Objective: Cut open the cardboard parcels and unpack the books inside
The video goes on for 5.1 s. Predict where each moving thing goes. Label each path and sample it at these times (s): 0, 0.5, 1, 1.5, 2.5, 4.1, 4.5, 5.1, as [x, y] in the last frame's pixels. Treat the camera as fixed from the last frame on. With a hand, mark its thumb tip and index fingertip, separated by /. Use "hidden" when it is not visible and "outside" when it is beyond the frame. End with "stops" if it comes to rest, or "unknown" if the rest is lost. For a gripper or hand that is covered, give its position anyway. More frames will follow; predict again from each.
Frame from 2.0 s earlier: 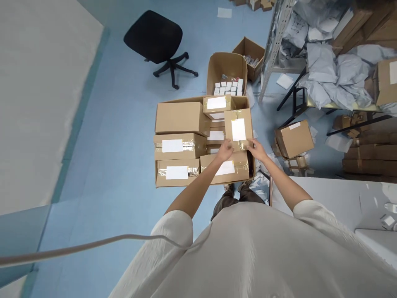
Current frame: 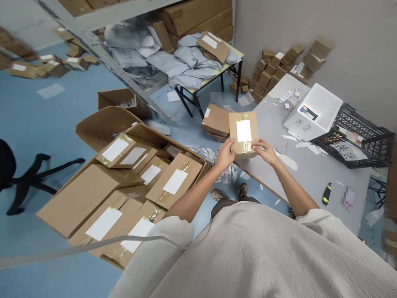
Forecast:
medium taped cardboard parcel with white labels: [244, 133] [276, 138] [275, 143] stops
large taped cardboard parcel with white labels: [176, 180] [176, 180] [176, 180] [176, 180] [177, 179] [149, 170] [169, 147] [237, 133]
left hand: [235, 151]/[237, 140] [259, 152]/[263, 143] [258, 154]/[262, 147] [234, 158]/[236, 150] [175, 192]/[173, 183] [143, 185]/[135, 177] [160, 160]/[153, 150] [226, 149]/[226, 138]

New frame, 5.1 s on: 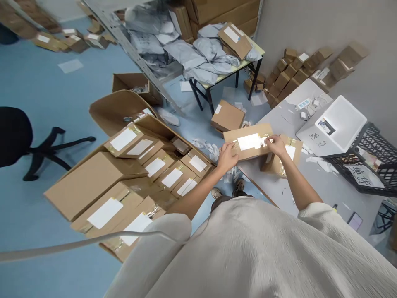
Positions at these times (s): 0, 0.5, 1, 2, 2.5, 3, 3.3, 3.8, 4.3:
large taped cardboard parcel with white labels: [249, 142] [266, 138] [280, 136] [277, 137] stops
small taped cardboard parcel with white labels: [128, 142] [128, 142] [128, 142] [128, 142] [128, 142] [132, 142] [131, 142] [135, 138] [139, 140]
left hand: [235, 155]/[236, 144] [251, 153]/[252, 138] [245, 149]/[246, 137] [159, 171]/[156, 160] [146, 161]/[140, 152] [147, 154]/[137, 150] [148, 153]/[137, 149] [148, 151]/[139, 148] [148, 153]/[136, 148]
right hand: [265, 140]/[265, 141] [274, 142]/[276, 138] [260, 138]/[260, 133] [172, 153]/[170, 146] [159, 148]/[149, 138] [164, 147]/[157, 135] [164, 149]/[150, 140] [163, 147]/[155, 135] [159, 143]/[159, 137]

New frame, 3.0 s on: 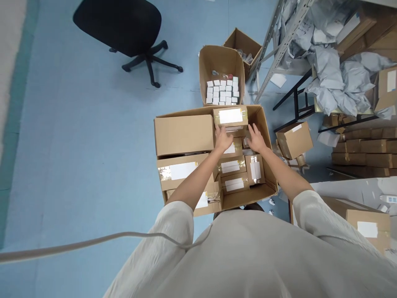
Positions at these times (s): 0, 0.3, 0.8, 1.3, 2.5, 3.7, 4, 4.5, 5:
large taped cardboard parcel with white labels: [363, 228] [363, 228] [363, 228] [363, 228] [363, 228] [363, 228] [361, 227] [358, 227] [363, 239]
small taped cardboard parcel with white labels: [231, 119] [231, 120] [236, 119] [240, 124] [339, 183] [310, 202] [310, 204] [311, 215] [316, 226]
left hand: [233, 137]/[227, 126] [234, 137]/[228, 126] [236, 136]/[232, 127] [238, 139]/[234, 130] [319, 188]/[327, 180] [291, 191]/[298, 188] [295, 200]/[306, 192] [297, 209]/[312, 202] [302, 218]/[317, 211]
right hand: [247, 140]/[248, 125] [246, 143]/[242, 126] [246, 139]/[247, 124] [250, 136]/[250, 129] [335, 197]/[337, 187] [305, 219]/[303, 212] [323, 226]/[330, 219] [318, 230]/[330, 225] [325, 240]/[337, 237]

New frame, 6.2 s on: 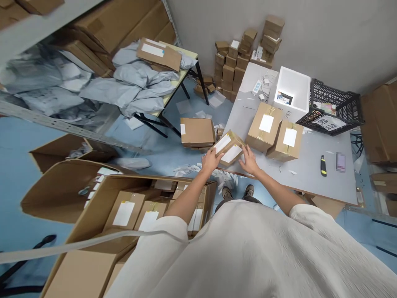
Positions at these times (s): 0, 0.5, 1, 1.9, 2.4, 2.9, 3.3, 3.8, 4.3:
large taped cardboard parcel with white labels: [264, 127] [264, 127] [264, 127] [263, 124] [267, 125] [276, 129] [271, 127] [265, 121] [264, 123]
small taped cardboard parcel with white labels: [228, 149] [232, 148] [232, 139] [234, 123] stops
left hand: [222, 153]/[216, 148] [225, 157]/[227, 149] [230, 152]/[234, 145] [239, 131]/[239, 128] [250, 137]/[251, 131] [259, 139]/[261, 134] [255, 140]/[260, 138] [256, 136]/[250, 131] [258, 133]/[261, 127]
right hand: [239, 160]/[241, 146] [236, 168]/[234, 160] [238, 165]/[235, 157] [262, 145]/[257, 139] [267, 145]/[264, 139] [274, 147]/[272, 141] [272, 143]/[270, 140] [257, 138]/[259, 131] [264, 139]/[264, 135]

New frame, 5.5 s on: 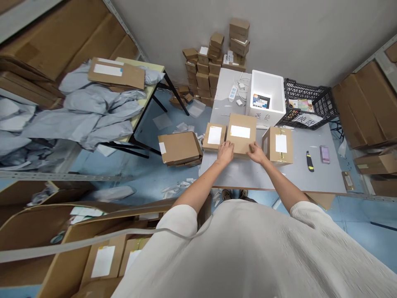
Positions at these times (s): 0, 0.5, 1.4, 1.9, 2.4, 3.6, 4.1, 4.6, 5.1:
medium taped cardboard parcel with white labels: [279, 144] [279, 144] [278, 142] [288, 142] [288, 142] [270, 139] [267, 140] [278, 139] [288, 149]
left hand: [231, 152]/[236, 147] [248, 153]/[252, 147] [274, 155]/[274, 149] [282, 156]/[286, 150] [284, 157]/[285, 152] [266, 154]/[261, 147] [270, 156]/[265, 148] [277, 153]/[274, 144] [282, 155]/[282, 148]
right hand: [246, 152]/[246, 148] [262, 152]/[260, 146] [282, 159]/[279, 150] [291, 159]/[290, 151] [294, 157]/[293, 151] [281, 142]/[276, 137] [277, 135]/[272, 128] [292, 140]/[290, 134] [301, 158]/[300, 154]

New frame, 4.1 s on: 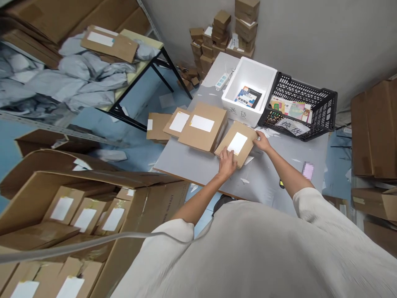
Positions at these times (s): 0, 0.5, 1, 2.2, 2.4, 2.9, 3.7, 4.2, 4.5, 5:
medium taped cardboard parcel with white labels: [237, 143] [250, 145] [259, 159] [260, 161] [263, 160] [264, 161] [265, 157] [264, 157] [264, 157] [265, 154]
left hand: [235, 162]/[234, 151] [244, 160]/[245, 150] [249, 164]/[254, 156] unknown
right hand: [254, 140]/[253, 131] [268, 151]/[271, 143] [274, 173]/[276, 169] [276, 159]/[279, 150] [282, 158]/[285, 150] [285, 161]/[287, 158] [281, 164]/[283, 158] [281, 157]/[285, 151] [280, 157]/[285, 149] [282, 155]/[288, 148]

